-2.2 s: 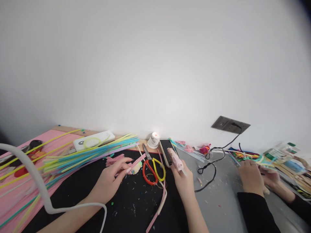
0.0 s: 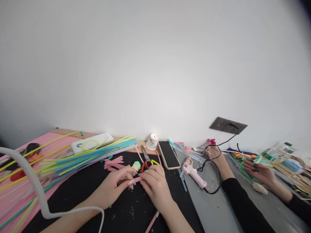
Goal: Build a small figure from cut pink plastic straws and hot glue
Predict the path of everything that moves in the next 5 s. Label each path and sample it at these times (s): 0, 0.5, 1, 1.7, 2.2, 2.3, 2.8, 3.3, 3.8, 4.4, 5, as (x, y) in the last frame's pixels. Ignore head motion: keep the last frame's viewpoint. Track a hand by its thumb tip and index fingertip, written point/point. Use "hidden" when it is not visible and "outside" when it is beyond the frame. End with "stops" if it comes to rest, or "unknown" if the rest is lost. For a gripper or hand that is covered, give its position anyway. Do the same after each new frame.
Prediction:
left hand: (133, 179)/(138, 174) (133, 179)/(137, 173) (134, 185)/(138, 180) (134, 180)/(135, 185) (132, 177)/(134, 181) (132, 177)/(134, 180) (131, 175)/(132, 177) (134, 181)/(136, 180) (135, 179)/(137, 182) stops
right hand: (141, 180)/(139, 176) (142, 179)/(138, 174) (141, 180)/(136, 177) (140, 180)/(138, 181) (144, 179)/(140, 180) (143, 179)/(139, 177) (146, 177)/(143, 176) (141, 180)/(139, 181) (139, 184)/(138, 182) stops

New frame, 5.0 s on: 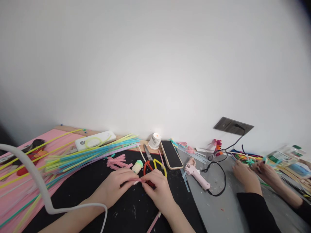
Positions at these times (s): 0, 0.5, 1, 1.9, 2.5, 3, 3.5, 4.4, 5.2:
left hand: (136, 179)/(140, 181) (135, 178)/(140, 178) (133, 176)/(136, 175) (135, 180)/(137, 181) (134, 179)/(137, 180) stops
right hand: (144, 183)/(140, 183) (145, 181)/(142, 181) (149, 180)/(144, 179) (141, 183)/(138, 181) (143, 181)/(142, 185) (146, 180)/(142, 181) (147, 176)/(146, 178) (146, 184)/(141, 180) (146, 180)/(141, 182)

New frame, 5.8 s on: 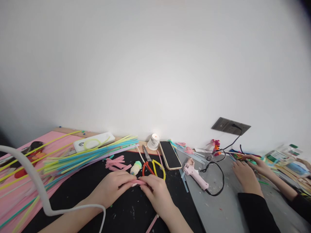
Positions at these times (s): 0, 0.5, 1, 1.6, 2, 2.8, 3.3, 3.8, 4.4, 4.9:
left hand: (134, 182)/(139, 182) (134, 181)/(138, 179) (134, 182)/(138, 183) (135, 183)/(141, 184) (134, 184)/(141, 186) (136, 185)/(143, 189) (127, 168)/(131, 174) (128, 167)/(125, 177) (135, 182)/(139, 184) (135, 180)/(140, 181)
right hand: (141, 186)/(137, 181) (143, 184)/(139, 186) (144, 183)/(140, 185) (143, 185)/(141, 182) (141, 186)/(140, 183) (140, 185)/(142, 188) (145, 180)/(146, 183) (147, 177)/(149, 181) (144, 180)/(147, 184) (146, 179)/(148, 184)

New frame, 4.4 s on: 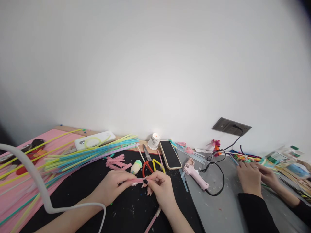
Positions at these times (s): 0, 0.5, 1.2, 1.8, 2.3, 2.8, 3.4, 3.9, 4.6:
glued pink straw strip: (137, 180) (137, 179) (137, 183) (122, 170) (122, 170) hidden hidden hidden hidden
bunch of short cut pink straws: (116, 162) (116, 162) (116, 162) (116, 162) (116, 162) (116, 162) (122, 164) (121, 162) (114, 164)
left hand: (135, 181)/(139, 183) (135, 179)/(140, 180) (135, 181)/(139, 185) (118, 155)/(122, 152) (113, 148)/(113, 153) (113, 148)/(114, 153) (126, 162)/(128, 160) (125, 160)/(125, 156) (113, 149)/(112, 147)
right hand: (144, 179)/(147, 183) (146, 178)/(148, 182) (144, 182)/(142, 187) (155, 170)/(151, 177) (131, 171)/(123, 169) (133, 164)/(127, 161) (130, 165)/(123, 164) (129, 166)/(122, 164) (122, 173)/(120, 170)

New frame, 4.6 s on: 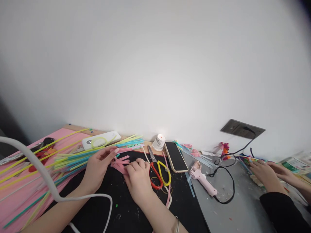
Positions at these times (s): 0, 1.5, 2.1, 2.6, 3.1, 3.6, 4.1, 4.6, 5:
bunch of short cut pink straws: (120, 165) (138, 169) (138, 170) (140, 169) (148, 160) (143, 164) (138, 169) stops
left hand: (119, 150)/(118, 147) (134, 172)/(140, 173) (135, 170)/(140, 168) (134, 171)/(139, 173) (128, 165)/(132, 163) (129, 171)/(127, 173) (134, 172)/(137, 166) (136, 171)/(139, 172) (136, 169)/(136, 171)
right hand: (127, 174)/(125, 171) (147, 167)/(148, 171) (145, 169)/(146, 171) (143, 175)/(140, 169) (154, 165)/(152, 163) (150, 168)/(148, 166) (145, 173)/(143, 172) (142, 174)/(141, 173) (143, 171)/(142, 170)

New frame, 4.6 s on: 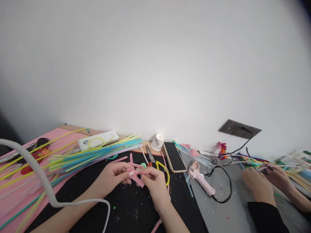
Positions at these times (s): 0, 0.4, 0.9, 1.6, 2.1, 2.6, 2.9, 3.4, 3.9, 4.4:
bunch of short cut pink straws: (138, 170) (138, 171) (144, 162) (148, 160) (138, 171) (136, 175) (136, 173) (136, 172) (138, 171) (140, 168)
left hand: (134, 172)/(137, 173) (133, 170)/(134, 172) (127, 169)/(132, 165) (126, 168)/(134, 165) (131, 173)/(125, 185) (129, 174)/(122, 186) (129, 171)/(123, 182) (133, 169)/(135, 164) (134, 172)/(137, 171) (126, 160)/(129, 158)
right hand: (140, 175)/(139, 173) (141, 172)/(140, 171) (151, 165)/(149, 163) (154, 163)/(153, 163) (144, 171)/(142, 171) (141, 180)/(139, 173) (139, 185)/(137, 172) (143, 173)/(141, 170) (141, 174)/(140, 168) (146, 168)/(146, 168)

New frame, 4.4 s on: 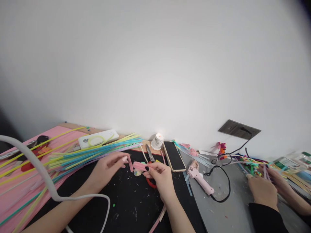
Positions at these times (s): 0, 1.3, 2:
bunch of short cut pink straws: (140, 167) (136, 172) (137, 168)
left hand: (126, 159)/(129, 157) (131, 171)/(128, 175) (126, 161)/(129, 158)
right hand: (146, 167)/(146, 167) (140, 171)/(140, 170) (143, 169)/(144, 168)

